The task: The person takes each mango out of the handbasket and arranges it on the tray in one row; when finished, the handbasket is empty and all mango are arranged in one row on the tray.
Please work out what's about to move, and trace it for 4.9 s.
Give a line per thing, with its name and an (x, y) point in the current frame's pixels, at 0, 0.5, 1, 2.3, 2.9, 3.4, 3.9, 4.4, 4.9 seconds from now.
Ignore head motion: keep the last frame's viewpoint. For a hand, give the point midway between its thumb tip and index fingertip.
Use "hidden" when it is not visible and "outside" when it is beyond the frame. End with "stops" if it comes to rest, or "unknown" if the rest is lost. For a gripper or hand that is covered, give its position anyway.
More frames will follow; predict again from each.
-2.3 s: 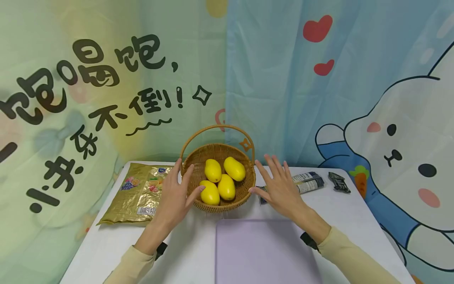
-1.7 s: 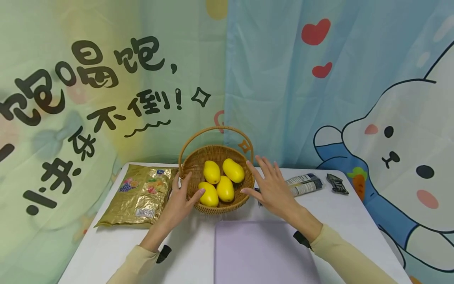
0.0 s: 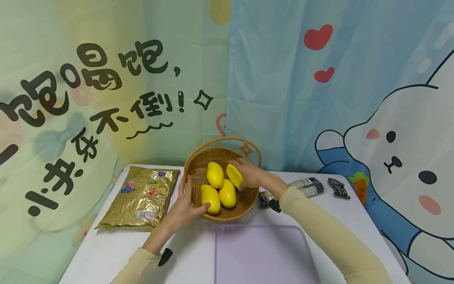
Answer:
yellow mango: (235, 176) (235, 177) (235, 176) (236, 172) (246, 201) (238, 241) (232, 268) stops
right hand: (238, 173) (239, 175) (239, 176) (239, 175) (249, 204) (241, 242) (234, 263) (230, 264) (229, 263)

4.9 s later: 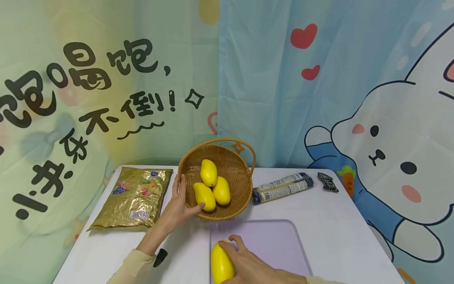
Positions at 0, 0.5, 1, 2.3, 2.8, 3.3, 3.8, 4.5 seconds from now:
yellow mango: (209, 172) (209, 172) (209, 172) (210, 173) (209, 173) (207, 173) (211, 172) (225, 174)
right hand: (223, 258) (229, 246) (238, 191) (215, 169) (214, 170) (210, 170) (214, 170) (228, 173)

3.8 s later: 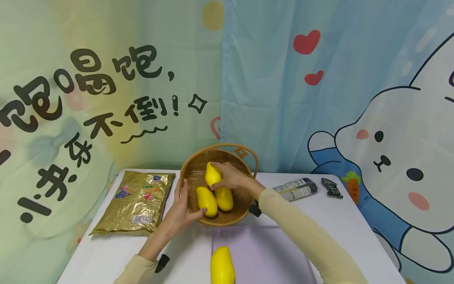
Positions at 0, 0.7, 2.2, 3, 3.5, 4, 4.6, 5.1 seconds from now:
yellow mango: (214, 176) (228, 178) (251, 247) (246, 265) stops
right hand: (217, 174) (231, 177) (256, 247) (249, 263) (247, 265) (258, 240) (253, 190) (229, 178)

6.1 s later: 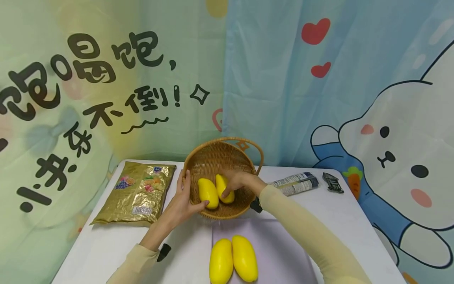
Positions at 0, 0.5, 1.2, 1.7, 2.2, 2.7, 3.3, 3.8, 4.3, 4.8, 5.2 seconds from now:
yellow mango: (225, 189) (224, 189) (230, 182) (241, 176) (264, 175) (274, 213) (269, 250) (268, 255) stops
right hand: (225, 182) (225, 183) (231, 177) (242, 171) (265, 171) (274, 208) (269, 241) (267, 247) (269, 244) (271, 202) (247, 179)

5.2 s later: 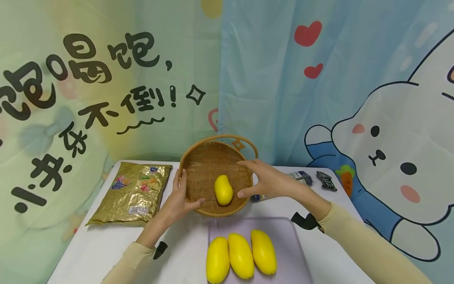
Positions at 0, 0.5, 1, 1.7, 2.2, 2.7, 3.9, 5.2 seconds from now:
yellow mango: (223, 190) (223, 190) (221, 190) (222, 188) (224, 184) (237, 178) (291, 229) (289, 245)
right hand: (242, 177) (225, 166) (221, 175) (222, 184) (224, 178) (236, 172) (284, 223) (286, 237)

